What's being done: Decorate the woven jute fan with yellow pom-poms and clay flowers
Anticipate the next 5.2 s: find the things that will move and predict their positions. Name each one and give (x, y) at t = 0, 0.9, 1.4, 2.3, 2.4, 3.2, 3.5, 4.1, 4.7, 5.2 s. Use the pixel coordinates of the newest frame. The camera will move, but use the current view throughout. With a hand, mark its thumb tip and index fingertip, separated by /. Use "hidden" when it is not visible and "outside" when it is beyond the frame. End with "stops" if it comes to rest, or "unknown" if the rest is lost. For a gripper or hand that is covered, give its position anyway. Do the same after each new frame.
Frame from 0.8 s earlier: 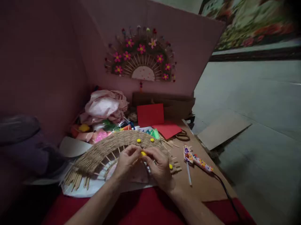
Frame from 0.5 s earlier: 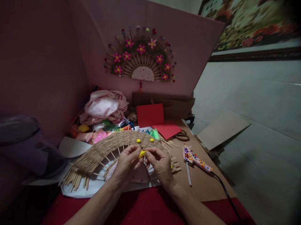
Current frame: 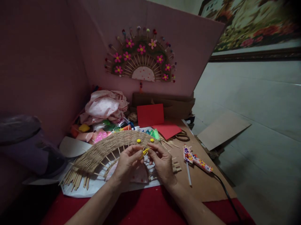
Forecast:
lump of yellow clay: (145, 152) (138, 151) (137, 155) (137, 164) (136, 165) hidden hidden hidden (137, 167) (136, 167)
small yellow clay ball: hidden (151, 147) (150, 147) (146, 155) stops
left hand: (145, 151)/(143, 149) (139, 146)/(140, 146) (138, 145)/(136, 147) (145, 151)/(145, 160) (144, 150)/(144, 160) (145, 151)/(141, 162) (145, 151)/(140, 162) (146, 152)/(142, 163) (144, 151)/(142, 163) (146, 153)/(142, 162)
right hand: (148, 150)/(146, 146) (153, 146)/(152, 145) (153, 146)/(151, 145) (144, 159)/(143, 152) (145, 157)/(144, 154) (146, 156)/(144, 151) (145, 156)/(144, 151) (146, 158)/(144, 155) (147, 158)/(145, 155) (145, 160)/(142, 154)

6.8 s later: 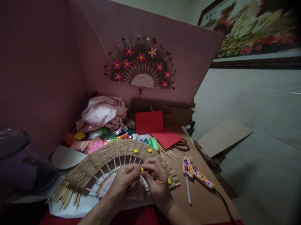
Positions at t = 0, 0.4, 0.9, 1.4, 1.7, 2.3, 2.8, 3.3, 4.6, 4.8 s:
floral-patterned hot glue gun: (195, 173) (195, 173) (195, 173) (195, 173) (195, 173) (191, 167) (179, 149) (142, 142) (129, 141) (129, 141)
small yellow clay ball: (142, 169) (142, 169) (141, 169) (142, 171) (139, 167) (133, 160) hidden hidden hidden hidden
left hand: (141, 164)/(138, 177) (142, 166)/(137, 176) (139, 164)/(136, 179) (141, 169)/(139, 175) (138, 164)/(133, 173) (133, 157)/(131, 166) (138, 164)/(137, 169) (133, 163)/(135, 167) stops
right hand: (143, 171)/(140, 169) (142, 173)/(140, 166) (144, 171)/(141, 168) (142, 175)/(139, 170) (141, 174)/(138, 164) (195, 174)/(189, 163) (177, 155)/(175, 153) (138, 143)/(140, 148) (126, 139)/(131, 150) (125, 139)/(130, 150)

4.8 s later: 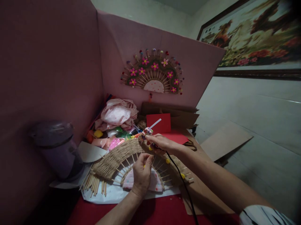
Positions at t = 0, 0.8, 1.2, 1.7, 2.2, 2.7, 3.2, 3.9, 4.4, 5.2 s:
floral-patterned hot glue gun: (148, 137) (148, 137) (148, 137) (149, 137) (149, 136) (153, 134) (194, 122) (205, 168) hidden hidden
small yellow clay ball: hidden hidden hidden hidden hidden hidden hidden (146, 147) (125, 138) (132, 140)
left hand: (152, 156)/(152, 159) (152, 156)/(153, 160) (153, 156)/(153, 160) (153, 156)/(153, 160) (153, 156)/(153, 160) (153, 156)/(153, 160) (154, 156)/(153, 159) (147, 147)/(144, 146) (127, 138)/(125, 138) (133, 141)/(132, 140)
right hand: (145, 135)/(149, 145) (145, 136)/(149, 146) (145, 136)/(149, 146) (146, 136)/(149, 146) (146, 135)/(150, 145) (150, 132)/(149, 141) (193, 124)/(187, 127) (202, 159)/(200, 153) (139, 129)/(143, 134) (138, 136)/(142, 136)

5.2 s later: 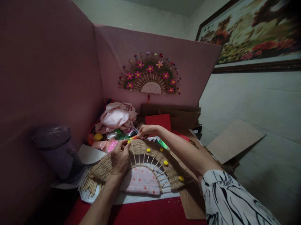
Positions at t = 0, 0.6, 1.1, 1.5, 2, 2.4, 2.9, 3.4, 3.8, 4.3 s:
small yellow clay ball: (129, 142) (132, 142) (134, 141) stops
left hand: (130, 143)/(129, 142) (131, 144)/(132, 142) (133, 142)/(135, 139) (135, 142)/(136, 139) (132, 145)/(136, 138) (131, 146)/(136, 139) (133, 146)/(135, 140) (130, 146)/(134, 138) (133, 143)/(135, 142) (134, 144)/(135, 139)

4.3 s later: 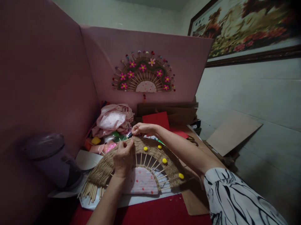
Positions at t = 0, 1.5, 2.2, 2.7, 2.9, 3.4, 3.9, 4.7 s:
lump of yellow clay: hidden hidden (116, 151) (133, 148) (139, 150) (148, 155) (148, 157) (145, 157)
left hand: (132, 145)/(133, 140) (135, 145)/(132, 139) (122, 145)/(118, 142) (132, 143)/(133, 143) (141, 148)/(136, 144) (147, 152)/(146, 151) (149, 155)/(146, 154) (149, 156)/(144, 156)
right hand: (133, 136)/(134, 134) (132, 135)/(134, 134) (138, 128)/(137, 128) (151, 140)/(150, 144) (148, 151)/(146, 149) (149, 156)/(147, 155) (149, 159)/(147, 158) (148, 159)/(147, 159)

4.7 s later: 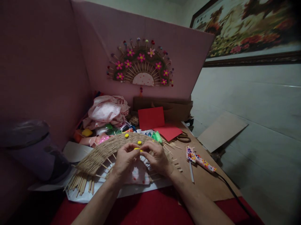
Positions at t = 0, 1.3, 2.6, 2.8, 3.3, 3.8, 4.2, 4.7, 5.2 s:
right hand: (141, 152)/(140, 152) (141, 154)/(142, 155) (146, 145)/(144, 145) (144, 147)/(144, 147) (143, 149)/(141, 146) (144, 151)/(141, 152) (145, 151)/(140, 151) (145, 145)/(144, 147) (145, 145)/(143, 146)

